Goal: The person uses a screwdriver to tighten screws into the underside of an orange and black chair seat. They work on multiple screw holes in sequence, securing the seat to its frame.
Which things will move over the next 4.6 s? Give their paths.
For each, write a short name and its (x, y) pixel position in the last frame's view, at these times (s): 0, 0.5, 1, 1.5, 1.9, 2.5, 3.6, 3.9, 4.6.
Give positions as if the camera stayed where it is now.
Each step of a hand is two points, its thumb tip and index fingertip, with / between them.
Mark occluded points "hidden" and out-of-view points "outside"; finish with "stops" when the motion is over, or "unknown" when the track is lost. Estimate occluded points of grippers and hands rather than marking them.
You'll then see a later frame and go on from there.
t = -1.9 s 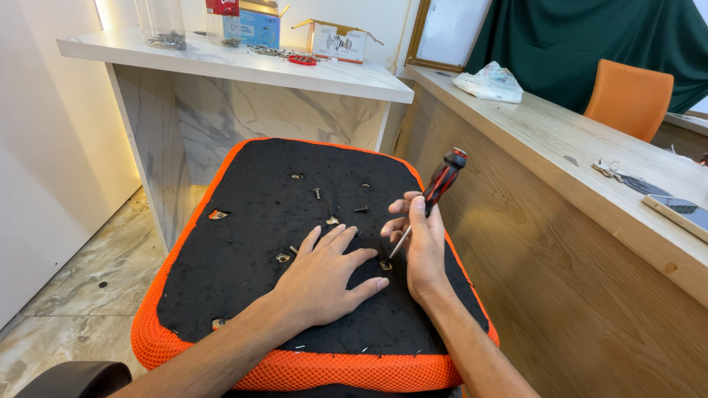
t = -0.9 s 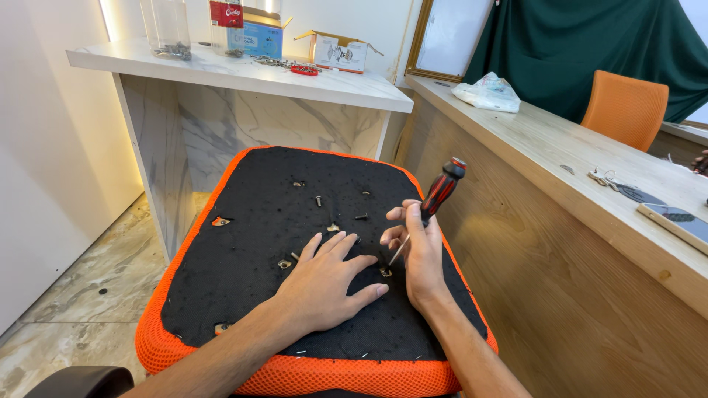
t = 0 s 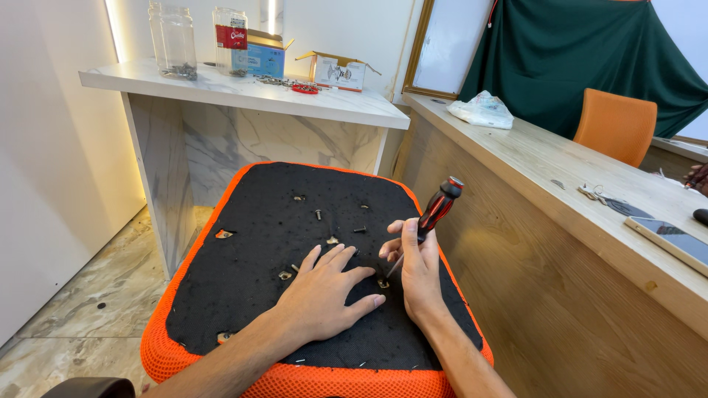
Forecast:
red and black screwdriver: (424, 226) (419, 228) (411, 220) (416, 223) (411, 218) (407, 219) (416, 223) (415, 220) (420, 223)

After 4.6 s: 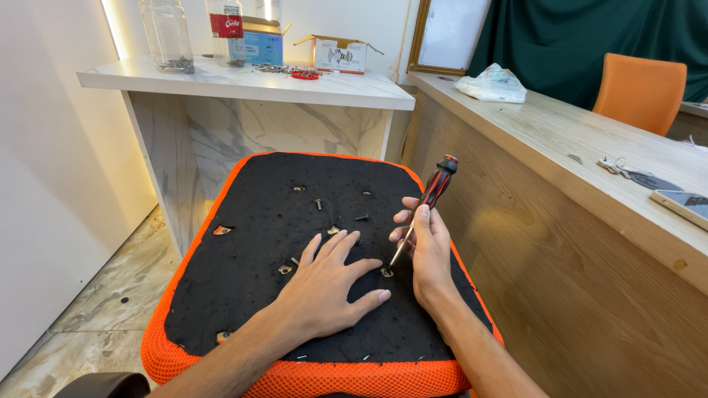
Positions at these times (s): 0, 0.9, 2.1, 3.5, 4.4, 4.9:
red and black screwdriver: (423, 208) (439, 223) (438, 225) (436, 225) (313, 195) (320, 199)
small metal screw: (294, 261) (294, 261) (282, 269) (284, 262) stops
left hand: (384, 301)/(376, 267) (377, 288)/(362, 248) (281, 280)/(287, 263) (281, 266)/(280, 262) (288, 270)/(279, 262) (287, 271)/(278, 265)
right hand: (425, 207)/(404, 202) (451, 213)/(427, 211) (450, 214)/(427, 214) (449, 214)/(426, 216) (312, 196)/(296, 187) (315, 198)/(302, 189)

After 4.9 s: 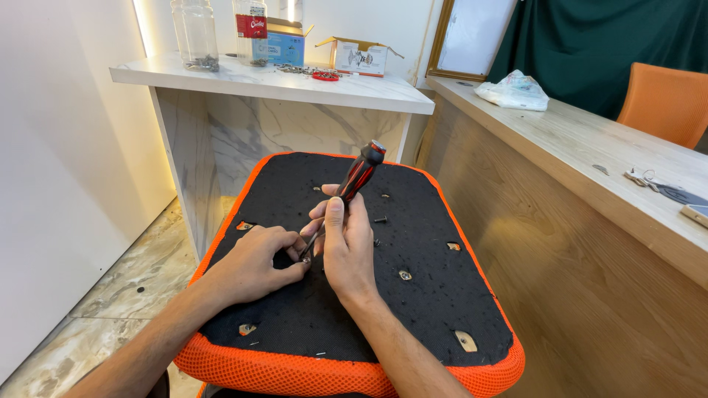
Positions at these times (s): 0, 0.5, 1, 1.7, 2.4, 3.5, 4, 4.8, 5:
red and black screwdriver: (341, 199) (350, 196) (341, 198) (316, 190) (337, 199) (338, 202) stops
left hand: (304, 269)/(296, 263) (307, 270)/(303, 261) (311, 271)/(306, 261) (304, 268)/(304, 259) (300, 254)/(304, 243) (304, 263)/(313, 246) (299, 253)/(301, 230) (308, 258)/(305, 237) (306, 258)/(304, 235)
right hand: (336, 198)/(323, 188) (343, 196)/(330, 188) (333, 201)/(322, 195) (310, 196)/(302, 197) (327, 198)/(321, 193) (330, 199)/(321, 197) (334, 199)/(324, 189) (334, 196)/(323, 197) (351, 196)/(326, 190)

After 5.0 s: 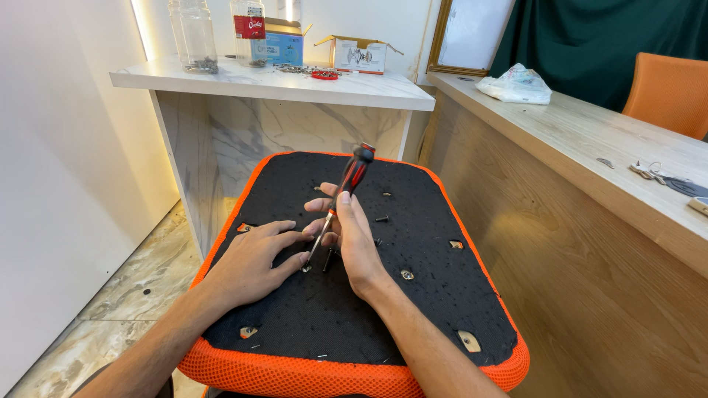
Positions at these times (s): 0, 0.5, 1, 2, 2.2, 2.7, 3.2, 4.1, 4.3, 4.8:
red and black screwdriver: (338, 203) (342, 205) (346, 209) (332, 199) (345, 206) (324, 198) (326, 196) (317, 197) (323, 198) (324, 199)
left hand: (304, 259)/(302, 236) (298, 252)/(302, 237) (297, 253)/(302, 239) (303, 258)/(302, 239) (305, 260)/(303, 238) (304, 260)/(306, 239) (307, 258)/(311, 238) (302, 261)/(306, 244) (300, 267)/(311, 251) (317, 256)/(313, 254)
right hand: (347, 196)/(322, 191) (340, 198)/(320, 193) (326, 201)/(321, 202) (325, 201)/(317, 200) (339, 197)/(324, 193) (316, 203)/(310, 195) (333, 171)/(320, 163) (311, 180)/(308, 174) (334, 179)/(312, 174) (335, 182)/(306, 178)

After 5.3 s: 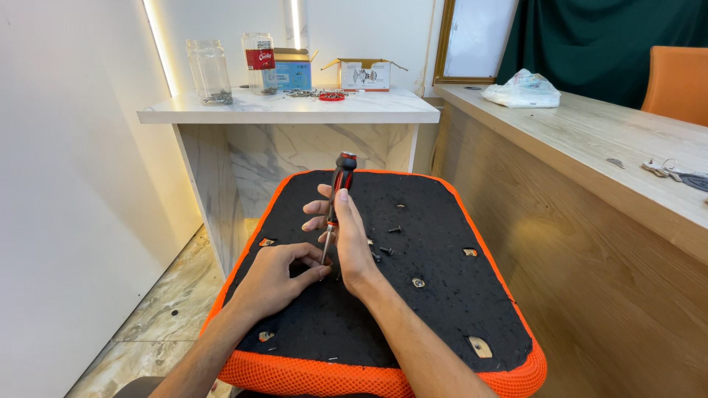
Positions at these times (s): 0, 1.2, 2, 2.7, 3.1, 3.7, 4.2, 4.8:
left hand: (325, 273)/(323, 264) (328, 274)/(326, 263) (324, 278)/(324, 266) (314, 274)/(321, 253) (317, 269)/(313, 248) (311, 264)/(304, 246) stops
right hand: (342, 193)/(320, 188) (339, 189)/(325, 186) (354, 192)/(335, 191) (347, 195)/(320, 193) (350, 196)/(331, 191) (344, 194)/(321, 190) (341, 194)/(316, 192) (325, 196)/(312, 195)

